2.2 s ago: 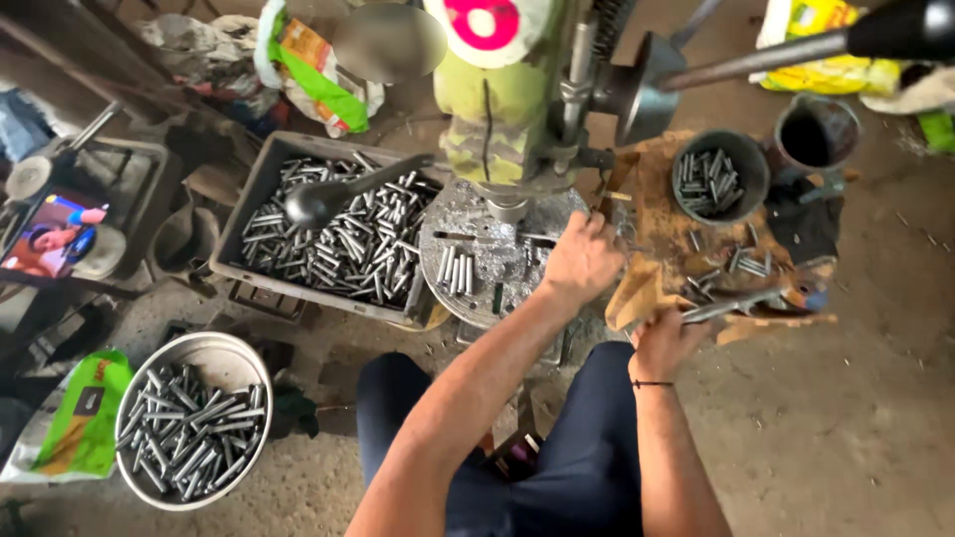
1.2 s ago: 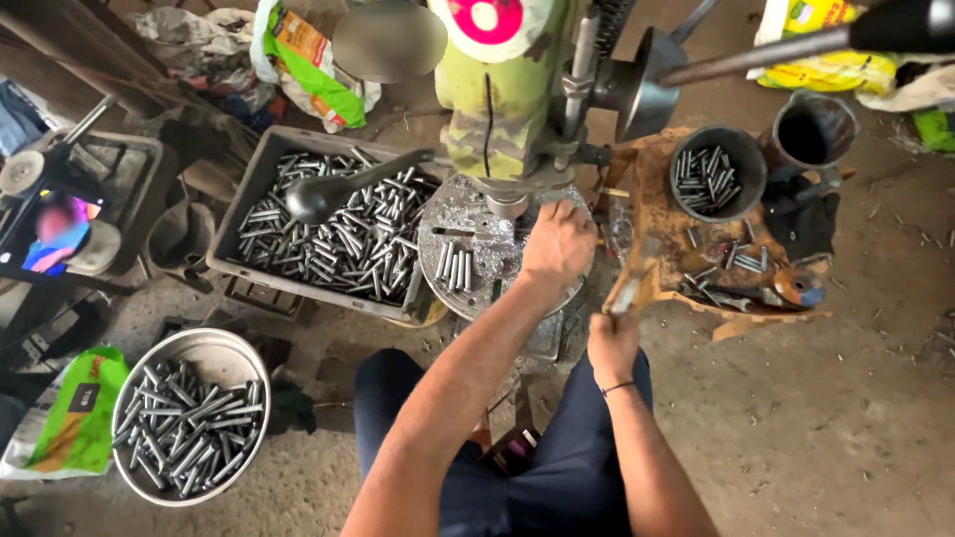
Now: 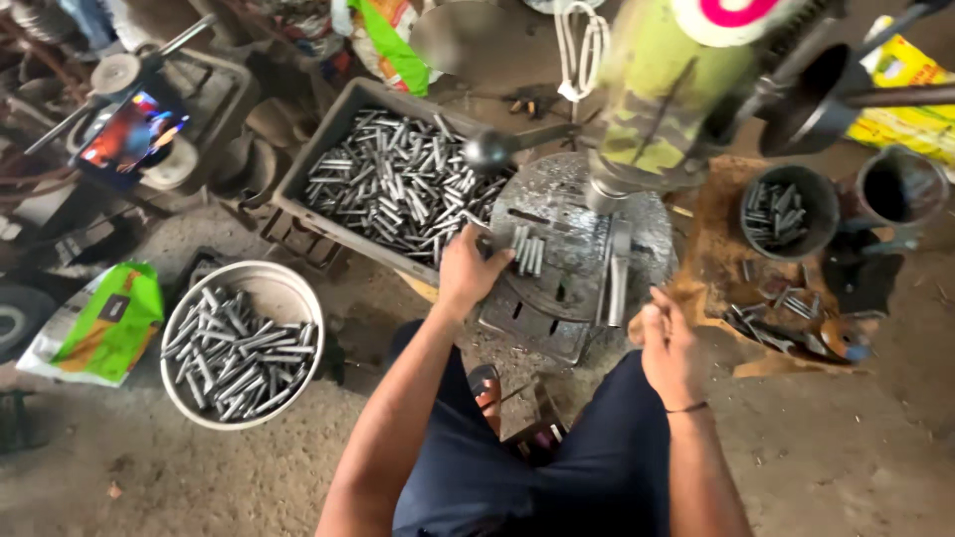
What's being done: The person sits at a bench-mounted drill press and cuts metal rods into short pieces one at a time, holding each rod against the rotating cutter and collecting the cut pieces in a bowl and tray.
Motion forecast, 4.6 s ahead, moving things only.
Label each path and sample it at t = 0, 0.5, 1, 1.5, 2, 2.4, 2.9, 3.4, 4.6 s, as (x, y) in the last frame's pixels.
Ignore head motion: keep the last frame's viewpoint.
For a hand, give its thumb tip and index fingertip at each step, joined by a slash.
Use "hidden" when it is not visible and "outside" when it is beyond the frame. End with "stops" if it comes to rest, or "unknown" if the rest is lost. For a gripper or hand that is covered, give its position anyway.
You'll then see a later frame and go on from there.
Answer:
drill press feed handle with black knob: (903, 95) (903, 95) (903, 95) (903, 95) (903, 95) (903, 95) (903, 95) (903, 95) (830, 236)
short steel rod: (476, 222) (502, 220) (536, 206) (563, 202) (560, 196) (513, 189) (508, 193) (528, 205) (563, 194)
left hand: (507, 250)/(489, 235) (497, 230)/(492, 226) (523, 220)/(532, 207) (546, 226)/(553, 192) (541, 202)/(562, 182) (494, 203)/(491, 194) (486, 201)/(491, 192) (498, 209)/(508, 197) (565, 254)/(550, 201)
right hand: (649, 313)/(651, 294) (648, 322)/(652, 313) (648, 330)/(653, 321) (675, 348)/(678, 341) (769, 305)/(777, 290) (730, 327)/(735, 315) (724, 341)/(728, 330) (728, 327)/(730, 318) (817, 288)/(837, 287)

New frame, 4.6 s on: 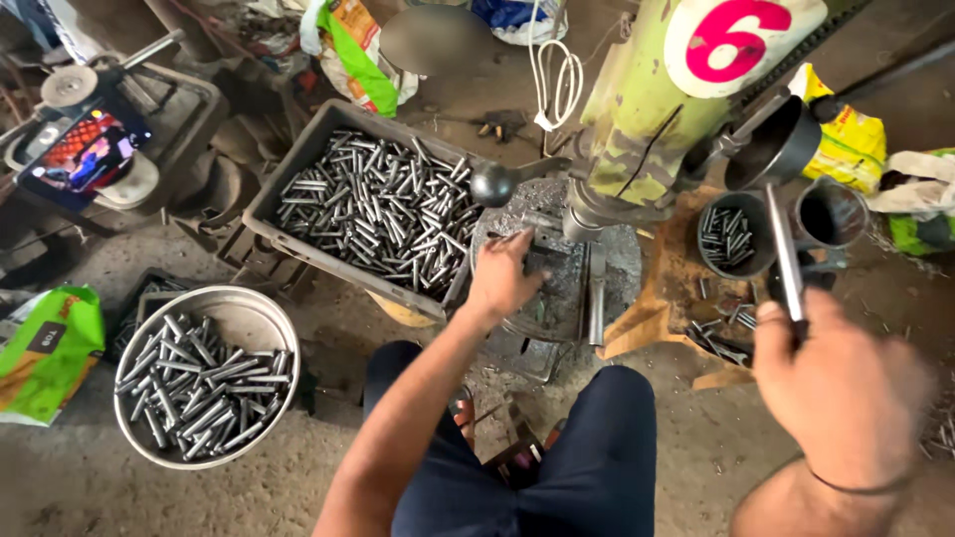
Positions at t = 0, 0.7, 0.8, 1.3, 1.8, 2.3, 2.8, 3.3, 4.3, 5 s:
drill press feed handle with black knob: (785, 261) (759, 255) (758, 274) (755, 279) (752, 283) (750, 288) (745, 283) (743, 283) (741, 281) (743, 264)
left hand: (544, 276)/(528, 225) (557, 284)/(540, 231) (558, 284)/(540, 231) (530, 338)/(516, 325) (531, 360)/(524, 359) (536, 363)/(515, 349) (538, 364)/(515, 344) (542, 369)/(525, 354) (548, 378)/(533, 365) (551, 383)/(536, 370)
right hand: (781, 309)/(797, 308) (748, 296)/(740, 318) (749, 300)/(737, 322) (748, 309)/(734, 322) (745, 302)/(726, 320) (739, 303)/(720, 323) (737, 300)/(728, 309) (735, 289)/(728, 304) stops

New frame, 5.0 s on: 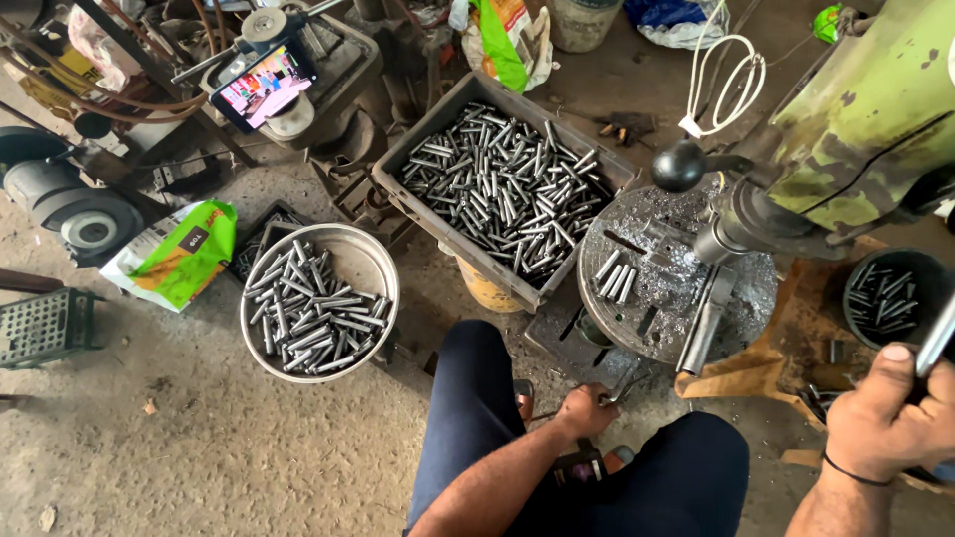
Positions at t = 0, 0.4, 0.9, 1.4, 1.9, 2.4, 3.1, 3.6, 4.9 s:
drill press feed handle with black knob: (937, 336) (944, 323) (939, 323) (938, 321) (938, 319) (937, 317) (936, 312) stops
left hand: (627, 408)/(613, 390) (625, 409)/(620, 392) (622, 415)/(614, 398) (624, 417)/(615, 398) (624, 422)/(612, 413) (621, 419)/(599, 373) (624, 419)/(611, 394) stops
right hand: (893, 370)/(882, 372) (888, 363)/(884, 374) (885, 356)/(877, 377) (881, 348)/(876, 373) (881, 344)/(880, 372) (877, 343)/(881, 365) (880, 346)/(880, 353) (879, 341)/(878, 353) (877, 334)/(884, 350)

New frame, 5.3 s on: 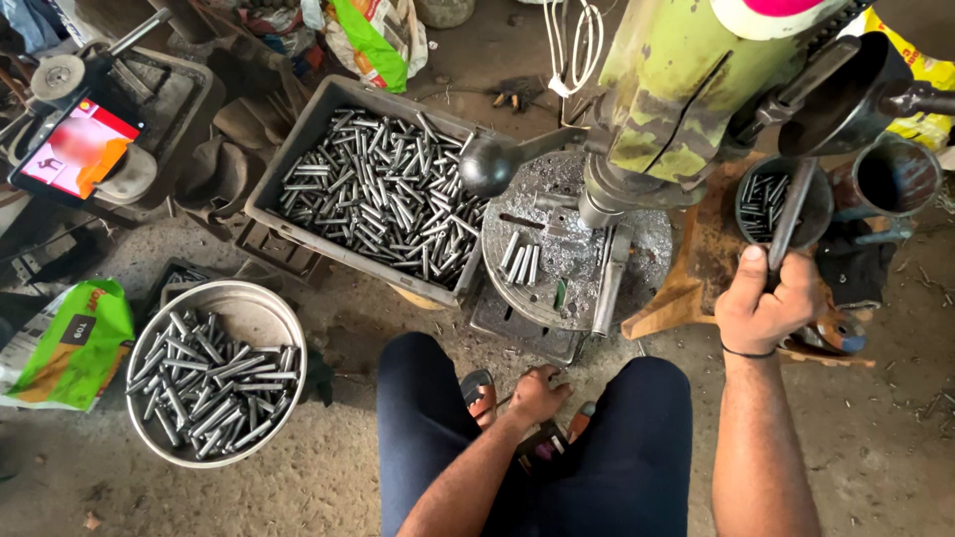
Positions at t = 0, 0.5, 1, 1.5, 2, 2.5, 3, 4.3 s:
steel wrench with tubular handle: (612, 279) (612, 279) (612, 279) (671, 295) (742, 339) (766, 325) (696, 305) (627, 274)
drill press feed handle with black knob: (788, 221) (783, 215) outside stops
thin steel clamp lever: (600, 279) (600, 279) (600, 279) (624, 264) (623, 262) (621, 248) (608, 240) (607, 254)
left hand: (575, 387)/(558, 367) (575, 384)/(560, 364) (582, 361)/(586, 330) (624, 351)/(646, 332) (662, 339)/(693, 326) (687, 301)/(710, 285) (679, 266)/(678, 255) (574, 319)/(594, 298)
right hand: (752, 250)/(764, 262) (750, 236)/(756, 250) (688, 332)/(693, 320) (686, 342)/(675, 322) (720, 381)/(715, 360) (726, 354)/(722, 353) (668, 329)/(677, 320) (615, 308)/(634, 275)

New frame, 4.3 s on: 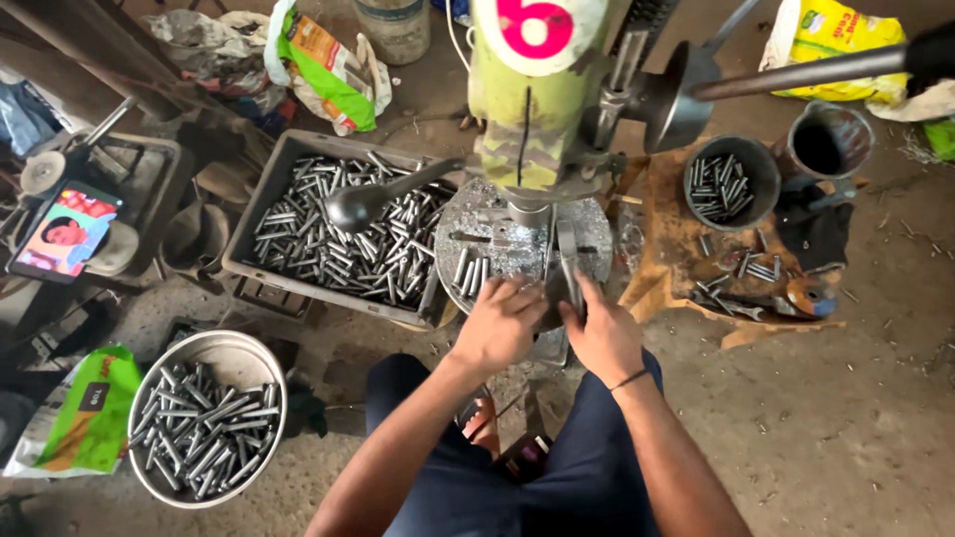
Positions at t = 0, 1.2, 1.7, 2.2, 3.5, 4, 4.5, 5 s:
drill press feed handle with black knob: (828, 69) (828, 69) (828, 69) (828, 69) (837, 73) (722, 203) (708, 214) (704, 216)
short steel rod: hidden (481, 238) (504, 219) (506, 212) (468, 207) (495, 209) (502, 210) (502, 210)
left hand: (524, 321)/(539, 299) (466, 249)/(469, 244) (493, 260)/(495, 210) (485, 210)/(491, 196) (456, 220)/(463, 210) (480, 226)/(490, 203) (483, 244)/(481, 219) (463, 236)/(449, 236)
right hand: (564, 305)/(578, 271) (597, 332)/(601, 325) (617, 317)/(621, 310) (863, 120)/(852, 110) (881, 13)/(842, 43) (716, 264)/(729, 268) (686, 264)/(699, 288) (685, 264)/(699, 293)

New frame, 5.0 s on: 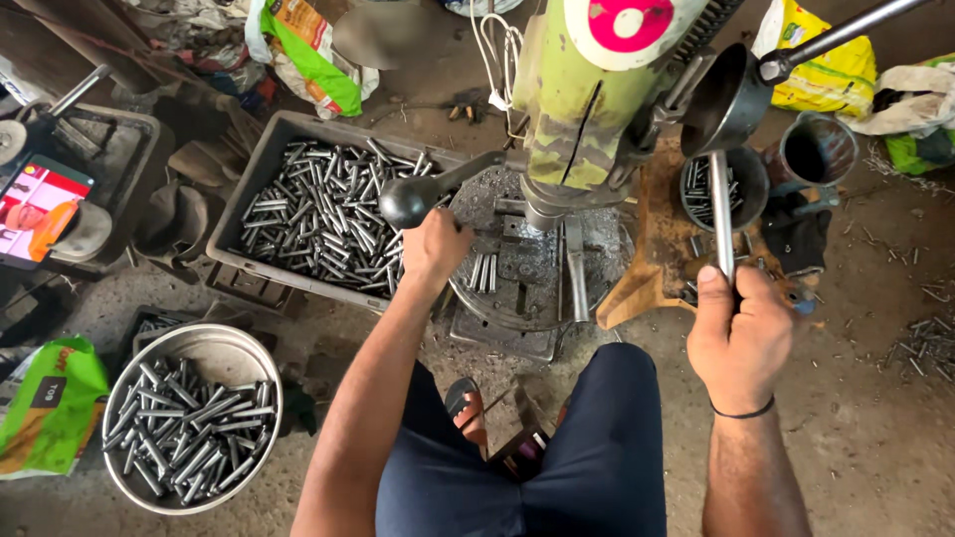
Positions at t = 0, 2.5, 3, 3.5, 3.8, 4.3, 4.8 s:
drill press feed handle with black knob: (722, 221) hidden hidden hidden hidden (721, 202) (724, 200)
handful of short steel rods: hidden (164, 374) (162, 372) (161, 377) (175, 369) (173, 373) (381, 282)
left hand: (468, 231)/(454, 231) (173, 358)/(150, 347) (184, 372)/(179, 375) (198, 376)/(176, 389) (191, 371)/(168, 376) (192, 369)/(177, 369) (384, 294)/(369, 286)
right hand: (709, 268)/(720, 297) (706, 263)/(704, 269) unknown

